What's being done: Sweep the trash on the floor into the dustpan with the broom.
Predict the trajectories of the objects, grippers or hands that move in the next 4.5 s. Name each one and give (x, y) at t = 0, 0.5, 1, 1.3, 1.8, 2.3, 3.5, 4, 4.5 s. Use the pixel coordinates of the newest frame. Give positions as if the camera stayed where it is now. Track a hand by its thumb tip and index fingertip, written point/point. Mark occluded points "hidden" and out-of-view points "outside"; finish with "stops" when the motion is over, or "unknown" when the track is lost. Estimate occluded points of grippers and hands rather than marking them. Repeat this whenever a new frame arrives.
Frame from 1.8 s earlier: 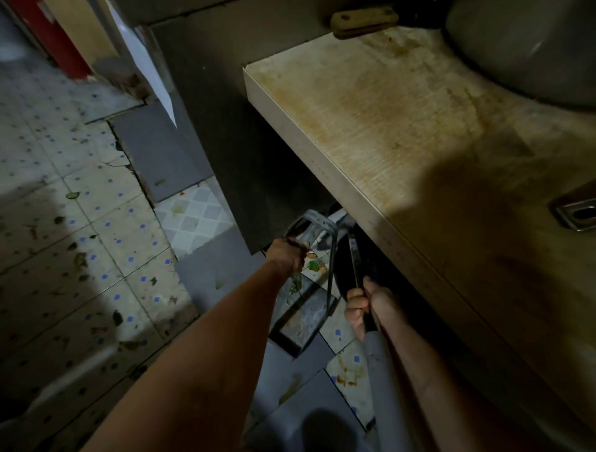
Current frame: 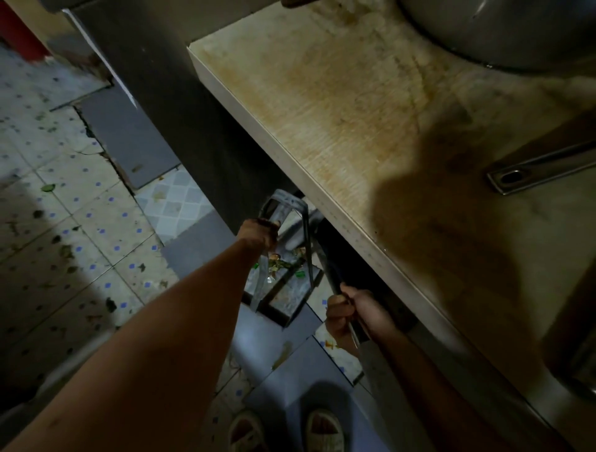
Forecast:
grey long-handled broom: (331, 273) (339, 275) (346, 298) (345, 286) (336, 285) (338, 293) (343, 278) (350, 279) (337, 296)
metal dustpan with upright handle: (281, 281) (288, 299) (288, 303) (287, 305) (271, 310) (277, 309) (285, 294) (290, 294) (289, 297)
orange and green food scraps: (284, 264) (288, 281) (287, 286) (287, 287) (269, 287) (274, 290) (284, 272) (285, 276) (285, 278)
left hand: (272, 239)/(271, 229) (288, 244)/(285, 242) (287, 249)/(287, 244) (285, 245)/(286, 242) (275, 241)/(274, 252) (278, 246)/(279, 251) (286, 234)/(286, 230) (288, 229)/(287, 237) (294, 229)/(292, 240)
right hand: (338, 284)/(340, 296) (340, 290)/(341, 301) (358, 297)/(370, 322) (351, 285)/(354, 303) (342, 291)/(344, 305) (344, 305)/(353, 322) (348, 285)/(352, 295) (355, 290)/(357, 299) (340, 309)/(346, 324)

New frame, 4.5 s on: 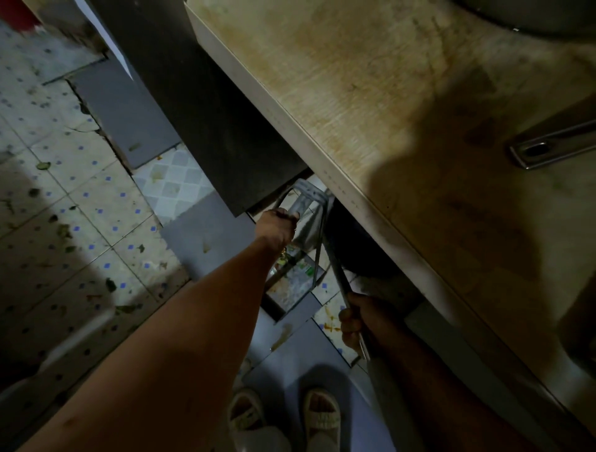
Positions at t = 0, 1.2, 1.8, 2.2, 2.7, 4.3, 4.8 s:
grey long-handled broom: (340, 277) (347, 289) (339, 303) (331, 306) (303, 331) hidden outside
metal dustpan with upright handle: (291, 278) (289, 288) (282, 306) (283, 313) (250, 351) outside outside
orange and green food scraps: (287, 259) hidden (277, 292) (263, 303) (243, 318) outside outside
left hand: (296, 209)/(295, 221) (276, 256)/(279, 261) (283, 250)/(280, 265) (279, 264)/(272, 282) (227, 319)/(223, 333) outside outside
right hand: (342, 291)/(349, 305) (361, 298)/(370, 324) (342, 317)/(348, 336) (331, 320)/(337, 338) (312, 337)/(319, 369) unknown

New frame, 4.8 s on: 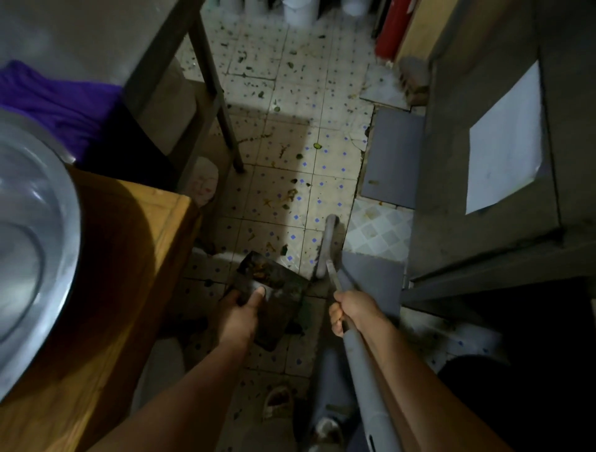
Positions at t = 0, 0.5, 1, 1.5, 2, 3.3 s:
grey long-handled broom: (336, 284) (367, 205) (403, 107) (381, 27) outside outside
metal dustpan with upright handle: (270, 296) (305, 234) (338, 123) (324, 51) outside (345, 26)
orange and green food scraps: (263, 271) (295, 207) (324, 93) hidden hidden (325, 31)
left hand: (259, 286)/(256, 294) (279, 212)/(276, 219) (311, 95)/(310, 108) (295, 23)/(295, 32) outside (336, 40)/(353, 38)
right hand: (333, 297)/(334, 303) (370, 222)/(376, 220) (404, 120)/(414, 113) (382, 37)/(388, 24) outside outside

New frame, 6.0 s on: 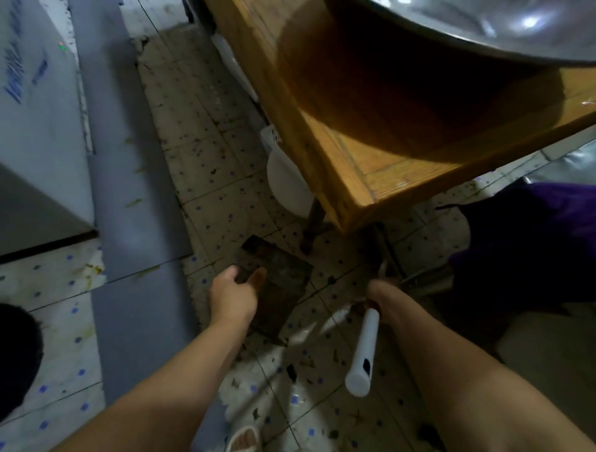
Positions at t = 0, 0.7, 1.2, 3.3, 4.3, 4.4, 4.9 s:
grey long-handled broom: (374, 303) (321, 346) (351, 315) (308, 405) (356, 325) (343, 346) outside
metal dustpan with upright handle: (273, 284) (241, 326) (256, 317) (227, 405) (255, 376) (252, 385) outside
orange and green food scraps: hidden hidden hidden hidden (242, 337) (240, 344) outside
left hand: (261, 263)/(250, 271) (231, 282)/(218, 287) (243, 300)/(240, 306) (198, 364)/(175, 363) (241, 355)/(221, 353) (239, 362)/(222, 358) outside
right hand: (363, 287)/(357, 286) (330, 323)/(320, 322) (342, 294)/(340, 291) (304, 383)/(288, 396) (345, 314)/(343, 308) (333, 323)/(329, 324) outside

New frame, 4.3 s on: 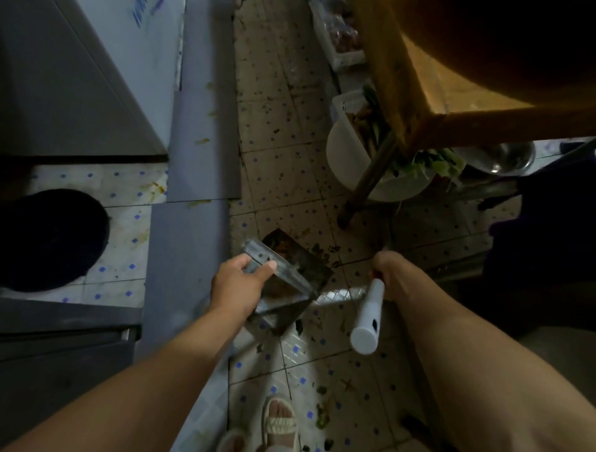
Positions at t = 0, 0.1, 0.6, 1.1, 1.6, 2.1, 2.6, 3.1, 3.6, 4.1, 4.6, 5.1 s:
grey long-handled broom: (378, 278) (361, 292) (311, 363) (323, 307) (311, 317) outside outside (267, 377) outside outside outside outside
metal dustpan with upright handle: (284, 280) (281, 284) (216, 360) (213, 384) (234, 369) outside outside outside outside outside outside outside
orange and green food scraps: (282, 247) (279, 250) (208, 313) (215, 325) (221, 335) outside outside outside outside outside outside outside
flat green scrap: hidden hidden hidden (249, 266) (249, 266) (249, 266) (249, 266) (249, 266) (256, 339) (263, 398) (264, 422) outside
pile of dark vegetable scraps: (321, 252) (321, 252) (321, 252) (321, 252) (321, 252) (321, 252) (321, 252) (321, 252) (321, 252) (292, 416) stops
left hand: (280, 254)/(260, 258) (278, 257)/(260, 261) (204, 334)/(182, 340) (192, 353)/(176, 354) (217, 362)/(191, 354) outside outside outside outside outside outside outside
right hand: (372, 263)/(371, 262) (359, 268)/(353, 272) (304, 391)/(296, 387) (320, 320)/(319, 324) (314, 336)/(315, 339) outside outside (272, 394)/(274, 403) outside outside outside outside

